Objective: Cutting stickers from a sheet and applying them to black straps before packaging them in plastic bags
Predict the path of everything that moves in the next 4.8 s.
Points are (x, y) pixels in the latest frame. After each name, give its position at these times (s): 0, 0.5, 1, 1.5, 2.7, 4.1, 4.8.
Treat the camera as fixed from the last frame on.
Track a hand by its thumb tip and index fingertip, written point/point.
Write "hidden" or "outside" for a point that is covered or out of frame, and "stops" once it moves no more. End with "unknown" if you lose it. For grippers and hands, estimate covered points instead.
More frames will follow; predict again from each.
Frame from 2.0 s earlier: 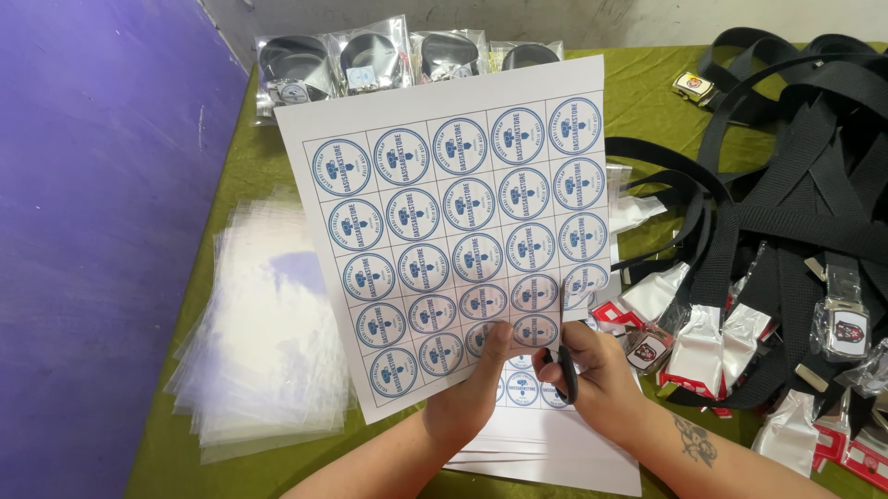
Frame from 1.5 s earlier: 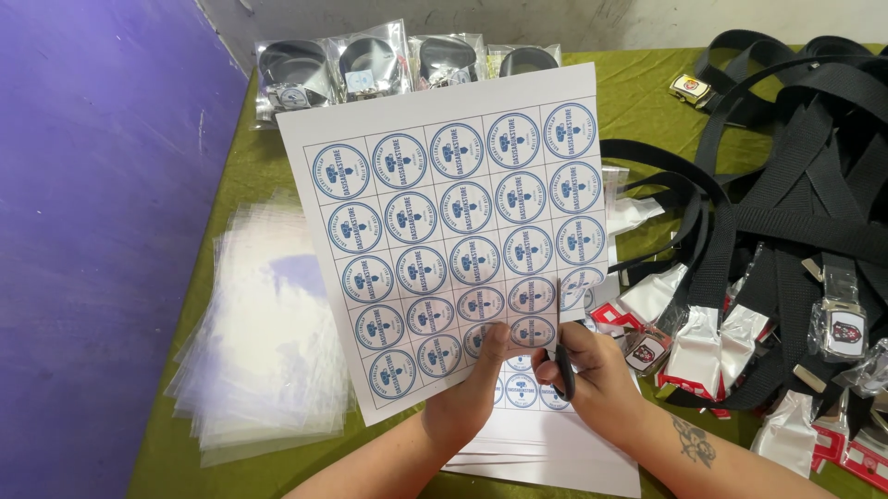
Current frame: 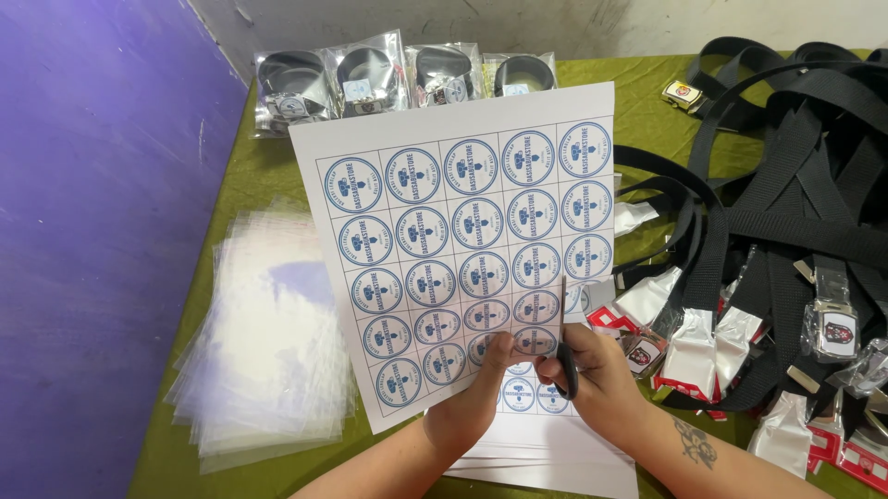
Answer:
sheet of round blue stickers: (465, 256) (475, 261) (487, 268) (489, 268) (495, 273) (454, 308) (463, 313)
left hand: (514, 346)/(464, 299) (516, 353)/(464, 307) (515, 355)/(466, 312) (521, 355)/(478, 315) (496, 229)/(459, 125) (458, 232)/(444, 227) (469, 243)/(457, 246)
right hand: (541, 358)/(544, 362) (549, 361)/(541, 357) (561, 365)/(539, 340) (563, 364)/(541, 343) (568, 387)/(570, 379) (546, 384)/(552, 372) (544, 386)/(560, 372)

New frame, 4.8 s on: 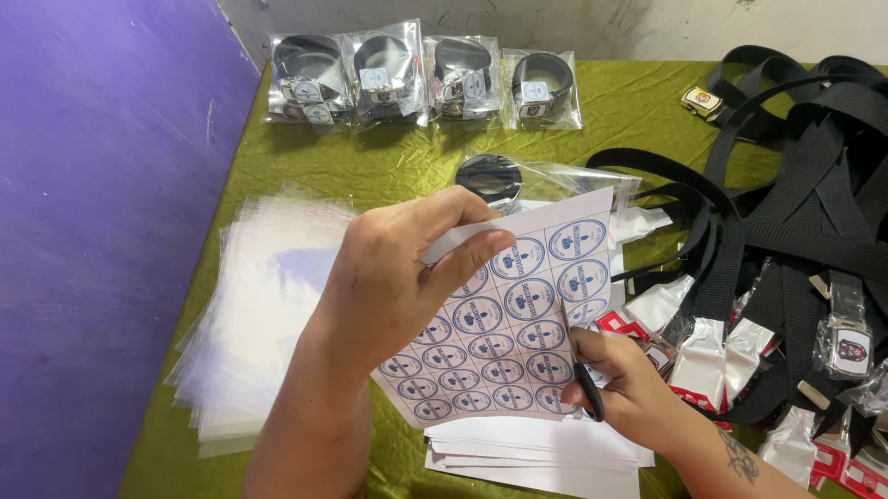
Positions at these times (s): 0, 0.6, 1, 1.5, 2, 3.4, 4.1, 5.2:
sheet of round blue stickers: (493, 313) (499, 321) (499, 316) (502, 330) (504, 336) (498, 344) (495, 347) (498, 354)
left hand: (505, 241)/(488, 244) (513, 252)/(496, 253) (513, 247)/(493, 249) (523, 260)/(504, 257) (532, 271)/(508, 260) (548, 276)/(520, 277) (556, 286)/(526, 290) (570, 295)/(543, 294)
right hand: (558, 390)/(572, 376) (562, 392)/(556, 366) (560, 385)/(575, 377) (566, 387)/(568, 376) (573, 393)/(562, 372) (559, 389)/(563, 370) (570, 389)/(573, 375) (579, 388)/(562, 366)

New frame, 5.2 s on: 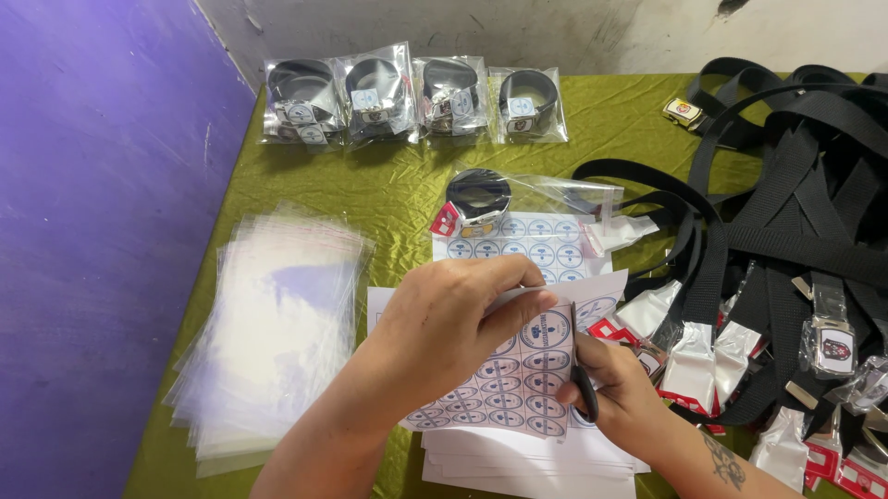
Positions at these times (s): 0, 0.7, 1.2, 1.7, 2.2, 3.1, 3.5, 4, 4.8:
black-handled scissors: (579, 369) (581, 365) (590, 340) (615, 288) (680, 278) (664, 272) (671, 277) (630, 283) (629, 277)
sheet of round blue stickers: (486, 360) (485, 363) (494, 353) (463, 342) (499, 379) stops
strip of round blue stickers: hidden hidden (618, 282) (561, 277) (571, 269) (547, 197) (532, 218) (464, 209) (429, 203)
left hand: (550, 301)/(525, 301) (555, 306)/(543, 305) (527, 288)/(518, 266) (442, 261)/(455, 259) (555, 263)/(560, 252) (494, 202)/(483, 158) (462, 211)/(433, 188) (513, 203)/(534, 180) (479, 194)/(503, 164)
right hand: (568, 392)/(553, 372) (562, 384)/(569, 376) (573, 355)/(553, 338) (591, 291)/(589, 311) (645, 272)/(639, 279) (610, 278)/(635, 263) (608, 288)/(631, 279) (590, 280)/(609, 274) (629, 304)/(653, 279)

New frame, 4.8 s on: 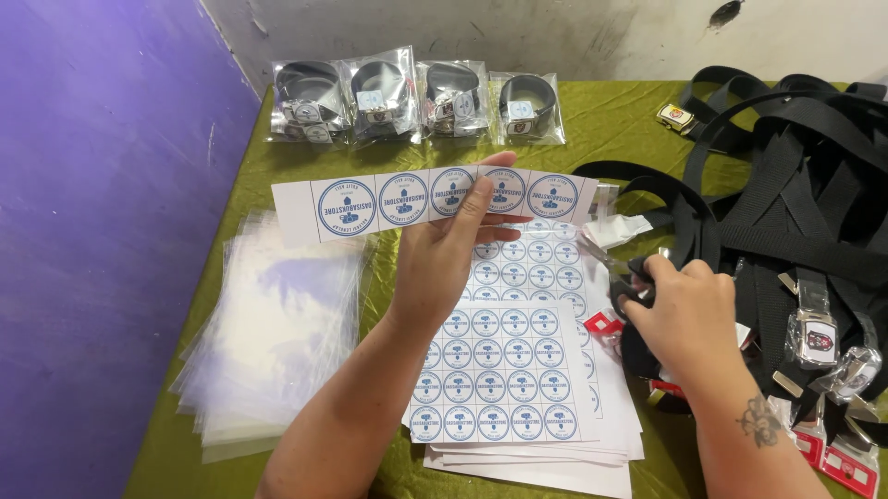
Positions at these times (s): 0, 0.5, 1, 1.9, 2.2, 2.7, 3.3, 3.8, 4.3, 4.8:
black-handled scissors: (624, 274) (555, 306) (658, 268) (673, 273) (651, 274) (586, 317) (590, 318) stops
strip of round blue stickers: (437, 197) (454, 200) (541, 329) (529, 215) (527, 231) (476, 228) (494, 239) (502, 254) stops
left hand: (485, 187)/(508, 160) (504, 195)/(525, 179) (521, 374)/(531, 349) (579, 265)/(576, 262) (581, 236)/(579, 268) (553, 237)/(564, 240) (578, 254)/(574, 271) (585, 264)/(583, 287) (585, 267)/(580, 289) (583, 263)/(569, 274)
right hand: (625, 300)/(647, 276) (545, 334)/(560, 312) (615, 284)/(618, 259) (623, 284)/(634, 270) (624, 288)/(609, 277) (567, 345)/(547, 305) (576, 344)/(547, 308) (587, 345)/(557, 319) (586, 345)/(559, 320) (586, 343)/(559, 327)

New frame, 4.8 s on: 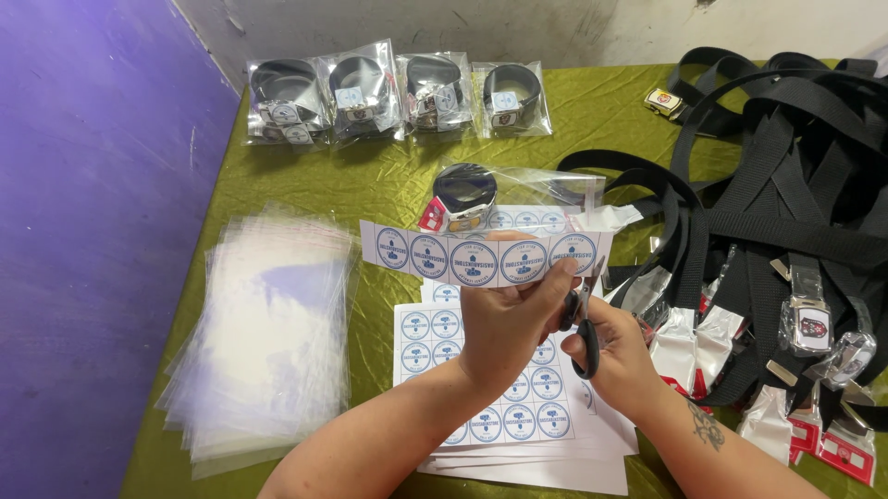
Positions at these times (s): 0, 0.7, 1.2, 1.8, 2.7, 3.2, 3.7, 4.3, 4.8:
black-handled scissors: (581, 315) (581, 311) (583, 309) (585, 308) (663, 282) (578, 329) (585, 336) (591, 334) (593, 333)
strip of round blue stickers: (481, 259) (482, 260) (483, 258) (488, 258) (525, 259) (478, 233) (506, 255) (517, 260) (519, 259)
left hand: (565, 262)/(552, 273) (566, 264)/(550, 287) (567, 266)/(536, 248) (572, 269)/(542, 247) (591, 273)/(582, 271) (531, 242)/(540, 245) (565, 269)/(548, 337) (578, 273)/(552, 332) (579, 276)/(547, 337)
right hand: (573, 343)/(547, 326) (560, 329)/(551, 335) (560, 322)/(555, 330) (564, 316)/(560, 325) (613, 283)/(617, 287) (551, 359)/(546, 339) (579, 366)/(544, 336) (586, 360)/(550, 337) (589, 359)/(556, 338)

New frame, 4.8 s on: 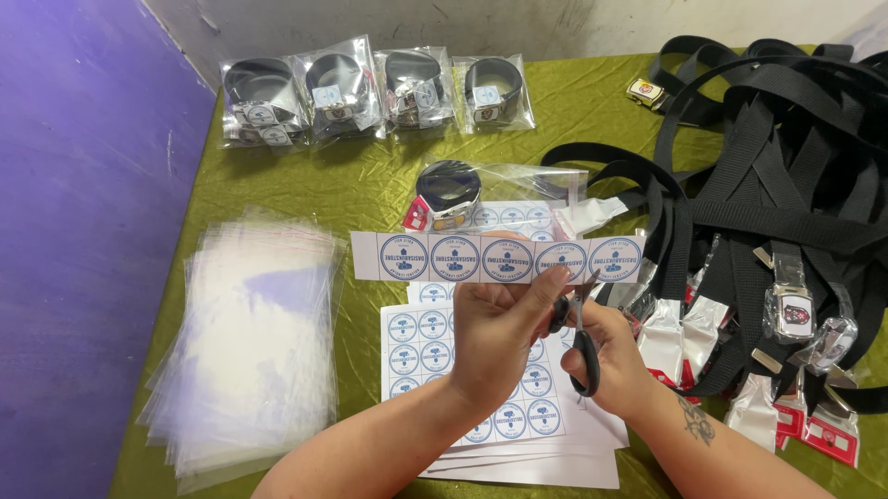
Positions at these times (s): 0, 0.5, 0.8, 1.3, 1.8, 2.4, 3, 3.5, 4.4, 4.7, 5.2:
black-handled scissors: (579, 330) (574, 320) (567, 320) (562, 323) (559, 321) (567, 318) (566, 313) (558, 308) (501, 341) (514, 349) (514, 349)
strip of round blue stickers: (501, 258) (497, 257) (493, 265) (486, 269) (486, 271) (494, 271) (494, 268) (464, 244) (431, 182) (468, 193) (441, 316)
single round blue sticker: hidden hidden hidden hidden hidden hidden hidden (583, 264) (528, 253) (548, 277) (556, 262)
left hand: (562, 273)/(532, 336) (560, 271)/(532, 349) (559, 274)/(537, 343) (550, 267)/(517, 343) (550, 268)/(510, 344) (557, 274)/(531, 334) (555, 270)/(536, 337) (545, 251)/(532, 293) (516, 228)/(501, 257) (538, 252)/(527, 234) (512, 346)/(509, 341)
right hand: (574, 357)/(543, 335) (563, 352)/(539, 342) (557, 355)/(539, 340) (544, 353)/(529, 339) (538, 347)/(529, 341) (553, 348)/(541, 337) (543, 334)/(538, 337) (537, 323)/(535, 333) (518, 344)/(528, 346) (562, 295)/(575, 261) (561, 269)/(569, 264)

